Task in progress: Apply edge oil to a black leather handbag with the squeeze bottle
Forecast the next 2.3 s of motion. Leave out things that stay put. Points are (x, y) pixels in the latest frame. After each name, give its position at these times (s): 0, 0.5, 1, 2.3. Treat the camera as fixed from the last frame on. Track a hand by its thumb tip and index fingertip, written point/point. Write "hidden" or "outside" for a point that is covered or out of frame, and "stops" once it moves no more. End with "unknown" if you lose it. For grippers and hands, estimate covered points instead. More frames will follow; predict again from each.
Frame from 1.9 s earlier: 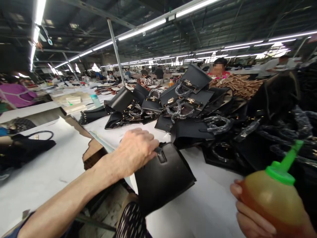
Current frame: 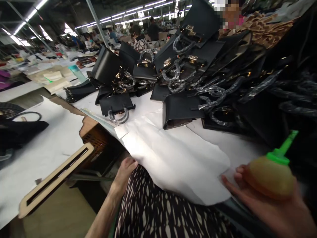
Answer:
squeeze bottle with green nozzle: (270, 176) (272, 170) (248, 157) (242, 141)
white paper sheet: (178, 159) (177, 165) (181, 164) (178, 157)
left hand: (135, 160)/(128, 156) (166, 169)/(165, 161) (166, 190)/(167, 202) (194, 149)/(191, 148)
right hand: (283, 176)/(259, 163) (285, 172)/(255, 161) (261, 156)/(240, 148) (252, 143)/(234, 139)

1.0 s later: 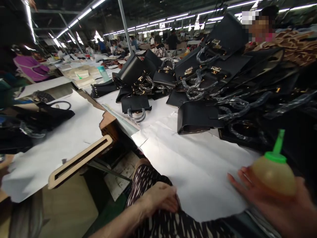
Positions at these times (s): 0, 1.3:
squeeze bottle with green nozzle: (272, 176) (265, 158)
white paper sheet: (198, 169) (194, 162)
left hand: (179, 192)/(178, 205) (211, 158)/(207, 156)
right hand: (288, 177)/(263, 165) (277, 162)/(255, 155)

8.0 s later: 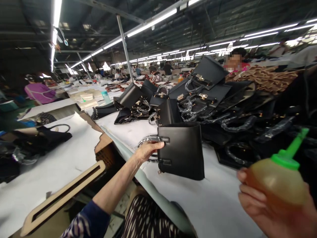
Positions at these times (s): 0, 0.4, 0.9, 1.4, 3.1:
squeeze bottle with green nozzle: (276, 184) (266, 159) (265, 148) (233, 122) (217, 126)
black leather handbag: (180, 151) (183, 153) (185, 155) (179, 157) (177, 166)
left hand: (165, 144)/(165, 143) (166, 140)/(167, 143) (169, 154)/(166, 155) (165, 160)/(165, 159) (165, 174)/(170, 174)
right hand: (295, 173)/(250, 169) (282, 151)/(246, 152) (288, 144)/(247, 140) (253, 116)/(225, 115) (236, 116)/(213, 119)

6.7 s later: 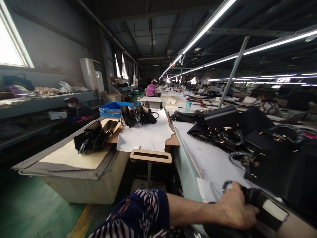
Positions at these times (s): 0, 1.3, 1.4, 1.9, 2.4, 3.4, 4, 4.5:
black leather handbag: (253, 213) outside outside outside stops
left hand: (265, 221)/(246, 194) outside outside outside outside outside outside outside

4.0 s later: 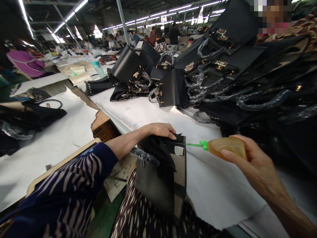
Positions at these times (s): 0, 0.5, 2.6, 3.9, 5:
squeeze bottle with green nozzle: (225, 148) (227, 149) (253, 117) (250, 140) (245, 161)
black leather handbag: (161, 173) (160, 174) (167, 144) stops
left hand: (175, 140)/(172, 141) (175, 140)/(172, 141) (179, 108)/(175, 110) (179, 112)/(174, 114) (181, 115)/(176, 119)
right hand: (223, 149)/(230, 139) (223, 147)/(228, 140) (251, 117)/(254, 106) (246, 143)/(248, 128) (241, 163)/(241, 149)

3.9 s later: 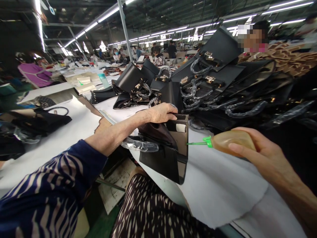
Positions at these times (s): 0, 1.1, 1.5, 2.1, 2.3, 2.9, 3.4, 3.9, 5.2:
squeeze bottle with green nozzle: (232, 142) (229, 160) (232, 161) (228, 150) (227, 151) (223, 153) (220, 159) (220, 163) (218, 173)
black leather handbag: (164, 147) (164, 146) (162, 144) (162, 138) (161, 143) (160, 155) (158, 159) (157, 165) (155, 168)
left hand: (174, 119)/(170, 120) (175, 121)/(172, 124) (175, 119)/(171, 122) (175, 121)/(173, 120) (173, 128)/(174, 125) (173, 143)/(175, 136) (171, 148)/(175, 139) (168, 153)/(173, 144) (163, 159)/(170, 150)
right hand: (227, 143)/(231, 132) (225, 161)/(228, 151) (228, 162)/(230, 152) (224, 149)/(230, 141) (224, 151)/(230, 143) (220, 154)/(227, 145) (218, 159)/(224, 151) (218, 162)/(223, 156) (216, 170)/(221, 167)

